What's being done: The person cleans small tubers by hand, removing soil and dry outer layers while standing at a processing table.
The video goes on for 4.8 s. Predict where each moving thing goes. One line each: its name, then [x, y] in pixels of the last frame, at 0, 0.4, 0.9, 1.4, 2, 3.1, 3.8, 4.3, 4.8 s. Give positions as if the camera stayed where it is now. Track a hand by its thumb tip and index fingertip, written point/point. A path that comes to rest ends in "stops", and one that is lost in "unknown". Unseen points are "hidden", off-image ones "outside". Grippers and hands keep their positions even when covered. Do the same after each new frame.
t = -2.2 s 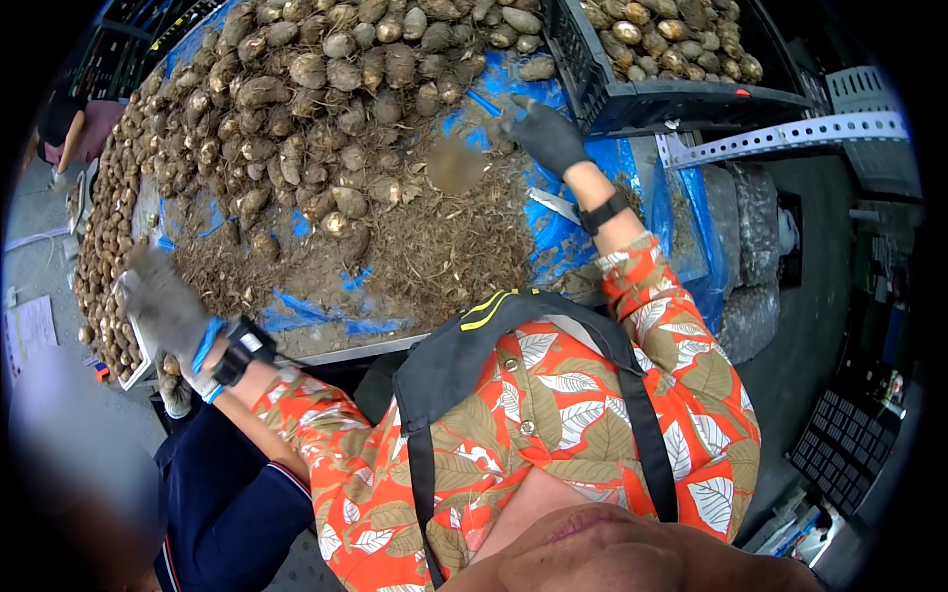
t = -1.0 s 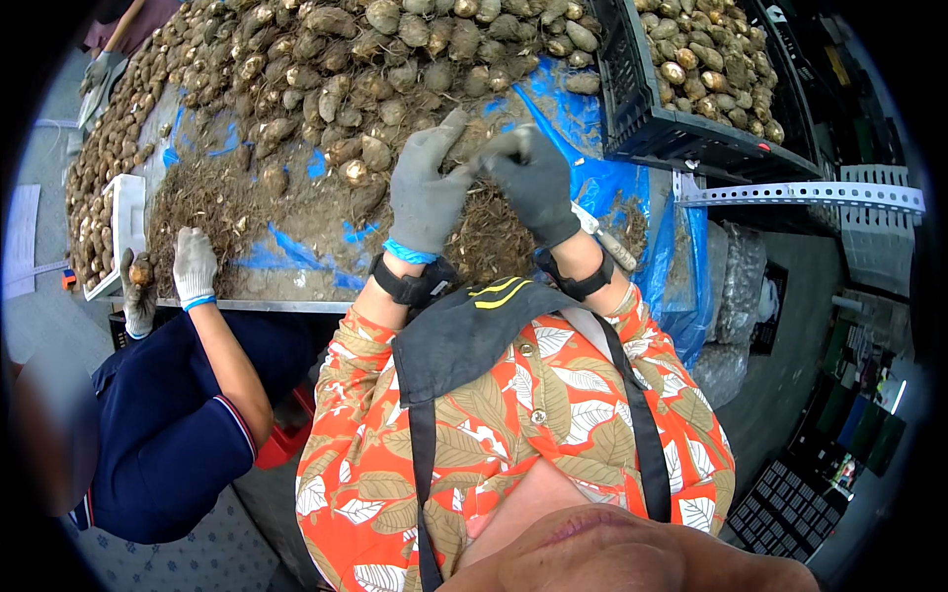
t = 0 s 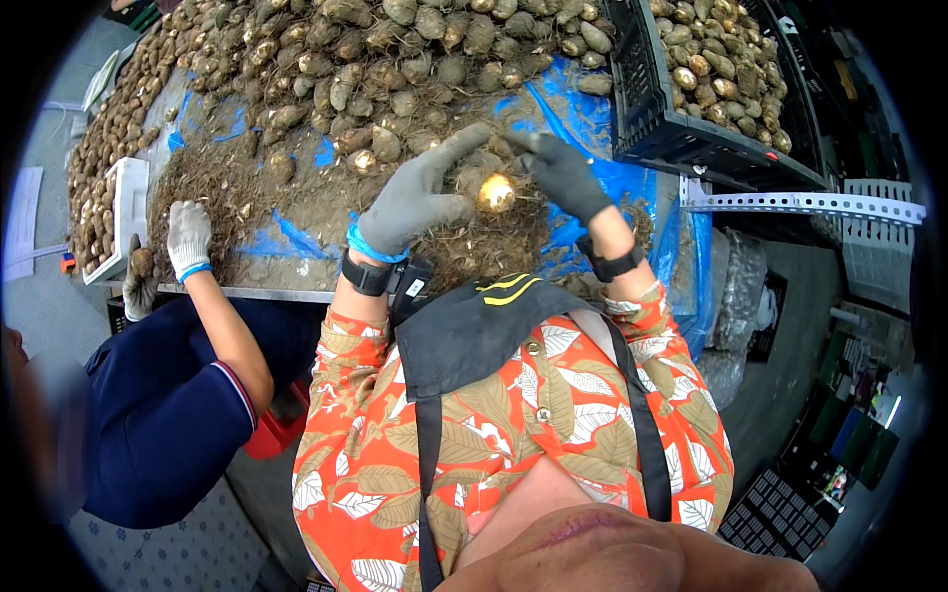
small brown taro tuber: [490, 186] [485, 183] [497, 207] [496, 196] [500, 180] [495, 181] [503, 165] [512, 160] [513, 154]
left hand: [476, 209]/[478, 132] [481, 177]/[475, 130] [489, 191]/[486, 131] [495, 187]/[489, 129] [501, 168]/[499, 123] [505, 203]/[500, 125] [508, 181]/[510, 115] [520, 180]/[506, 109] [514, 173]/[503, 103]
right hand: [518, 162]/[503, 143] [515, 176]/[502, 164] [513, 188]/[497, 169] [519, 182]/[499, 164] [541, 178]/[527, 162] [563, 133]/[557, 129] [539, 176]/[524, 155] [550, 153]/[537, 136] [567, 140]/[550, 131]

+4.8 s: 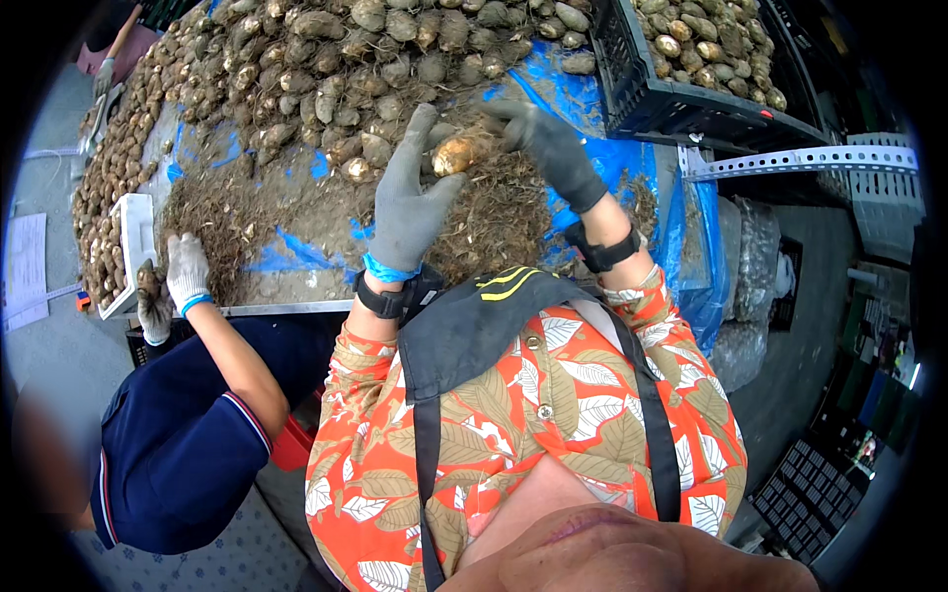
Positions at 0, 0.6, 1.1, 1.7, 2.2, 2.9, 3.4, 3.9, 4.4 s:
small brown taro tuber: [459, 152] [461, 146] [486, 141] [479, 162] [498, 156] [496, 152] [500, 155] hidden hidden
small brown taro tuber: [578, 64] [578, 64] [578, 64] [578, 64] [578, 64] [578, 64] [578, 64] [578, 64] [530, 68]
left hand: [451, 175]/[424, 106] [455, 166]/[427, 97] [480, 162]/[443, 83] [477, 179]/[456, 102] [488, 176]/[466, 100] [489, 173]/[472, 114] [495, 173]/[475, 103] [157, 101]/[151, 86] [393, 50]/[398, 50]
right hand: [507, 129]/[492, 123] [481, 142]/[469, 124] [502, 136]/[489, 113] [502, 151]/[486, 137] [523, 119]/[514, 114] [535, 115]/[514, 110] [533, 118]/[523, 114] [582, 45]/[582, 35] [512, 25]/[514, 13]

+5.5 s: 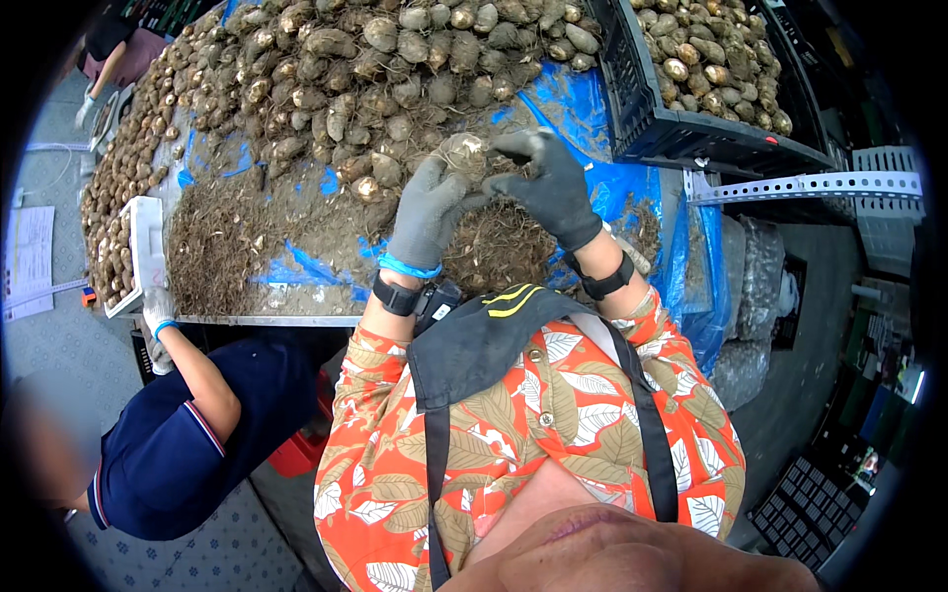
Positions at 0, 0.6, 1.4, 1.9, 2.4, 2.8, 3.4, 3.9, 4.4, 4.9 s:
small brown taro tuber: [465, 155] [468, 152] [453, 149] [461, 168] [457, 167] [450, 172] [464, 175] [474, 192] stops
left hand: [464, 172]/[469, 142] [441, 183]/[444, 140] [427, 179]/[439, 137] [435, 180]/[444, 150] [430, 179]/[450, 158] [433, 190]/[449, 154] [469, 201]/[446, 151] [472, 214]/[446, 143] [463, 227]/[440, 146] [460, 225]/[439, 149]
right hand: [494, 179]/[491, 137] [493, 231]/[480, 209] [500, 220]/[492, 207] [482, 225]/[470, 218] [470, 207]/[459, 196] [491, 187]/[480, 171] [484, 182]/[475, 163] [489, 194]/[475, 172] [503, 172]/[494, 158] [495, 193]/[486, 180]

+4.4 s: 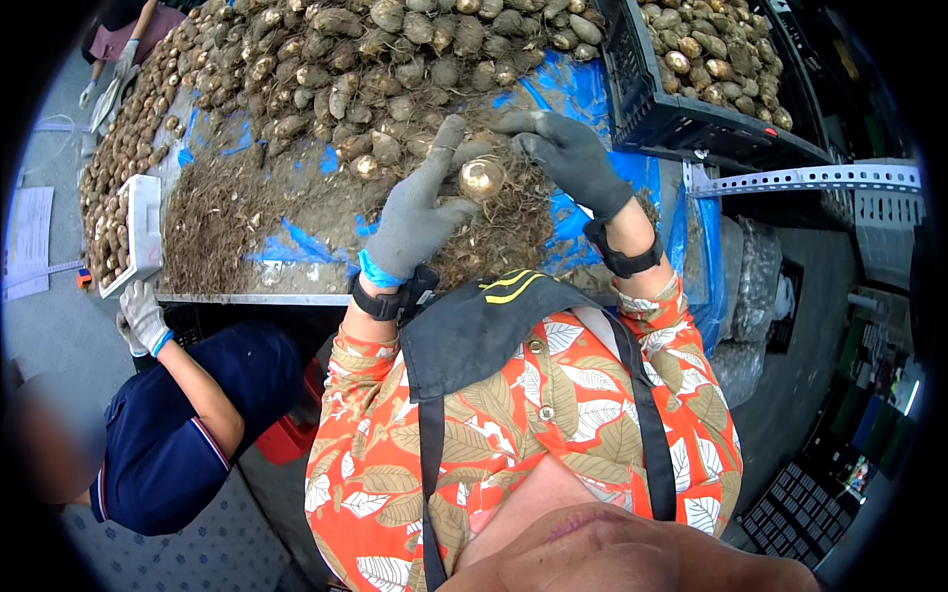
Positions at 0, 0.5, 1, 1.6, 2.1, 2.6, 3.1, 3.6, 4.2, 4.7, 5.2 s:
small brown taro tuber: [480, 178] [473, 183] [450, 182] [441, 177] [460, 168] [431, 171] [405, 163] [396, 158] [424, 150] [431, 154] [440, 159]
left hand: [472, 205]/[451, 118] [469, 203]/[450, 122] [458, 204]/[428, 123] [452, 192]/[417, 118] [477, 190]/[437, 115] [434, 177]/[437, 141] [398, 162]/[407, 136] [378, 152]/[404, 129] [414, 154]/[428, 116] [432, 163]/[422, 120] [450, 175]/[438, 129]
right hand: [517, 149]/[507, 135] [510, 168]/[500, 155] [493, 208]/[484, 201] [466, 177]/[472, 166] [491, 168]/[479, 157] [466, 185]/[452, 160] [451, 182]/[437, 152] [488, 218]/[475, 210] [499, 207]/[494, 206] [465, 182]/[461, 181] [477, 154]/[464, 135]

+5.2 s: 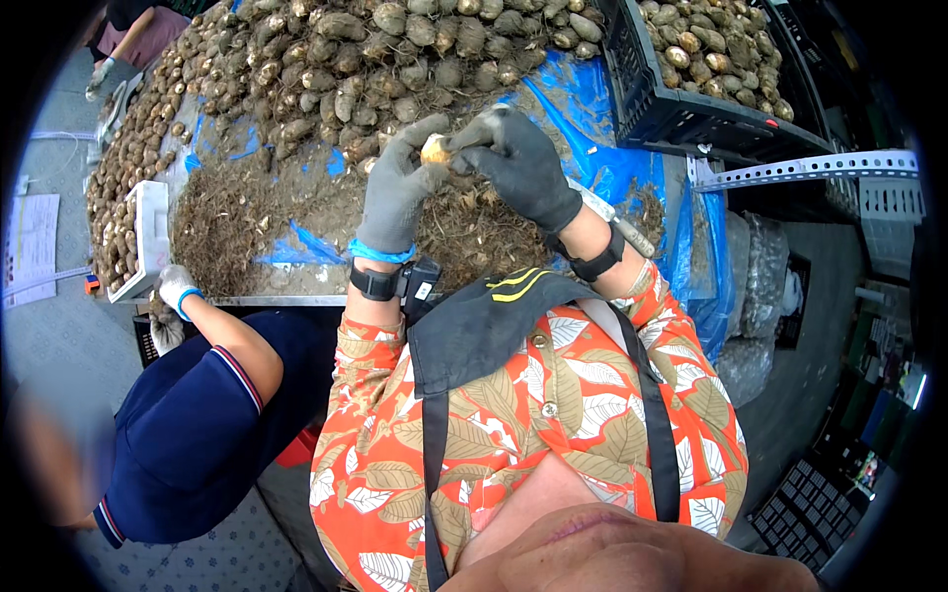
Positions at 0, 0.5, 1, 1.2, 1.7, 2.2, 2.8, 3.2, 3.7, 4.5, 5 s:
small brown taro tuber: [437, 152] [452, 134] [479, 152] [465, 134] [489, 151] [442, 52] hidden hidden hidden hidden hidden
small brown taro tuber: hidden hidden hidden hidden hidden hidden outside [510, 13] [483, 123] [439, 144] [435, 124]
left hand: [446, 167]/[436, 123] [445, 156]/[435, 115] [470, 171]/[459, 121] [462, 159]/[451, 108] [495, 166]/[489, 110] [410, 36]/[424, 33] outside [484, 32]/[483, 27] [478, 128]/[482, 106] [416, 160]/[430, 124] [416, 149]/[452, 104]
right hand: [473, 147]/[460, 128] [470, 153]/[463, 116] [533, 101]/[511, 101] [496, 134]/[488, 108] [519, 148]/[510, 125] [582, 129]/[588, 134] outside [526, 13]/[514, 5] [507, 112]/[497, 100] [493, 144]/[481, 114] [496, 178]/[496, 173]

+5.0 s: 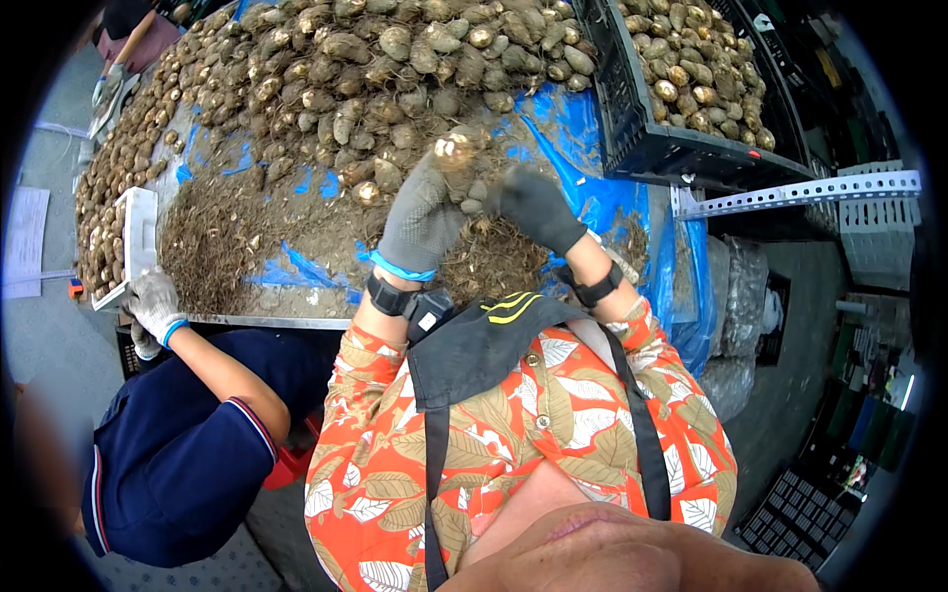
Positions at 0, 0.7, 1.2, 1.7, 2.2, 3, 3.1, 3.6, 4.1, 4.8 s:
small brown taro tuber: [453, 154] [449, 147] [467, 162] [479, 169] [477, 163] [506, 161] [501, 163] [496, 165] [492, 165] [482, 177]
left hand: [441, 174]/[465, 137] [451, 171]/[449, 137] [478, 186]/[477, 139] [481, 188]/[467, 133] [487, 180]/[471, 134] [495, 167]/[492, 132] [496, 168]/[488, 137] [494, 172]/[482, 141] [494, 185]/[476, 128] [484, 196]/[484, 144]
right hand: [498, 202]/[497, 198] [503, 203]/[496, 195] [527, 167]/[524, 160] [496, 159]/[490, 152] [492, 209]/[500, 204] [524, 169]/[512, 148] [526, 168]/[516, 147] [527, 180]/[517, 159] [518, 169]/[498, 159] [500, 174]/[492, 163]

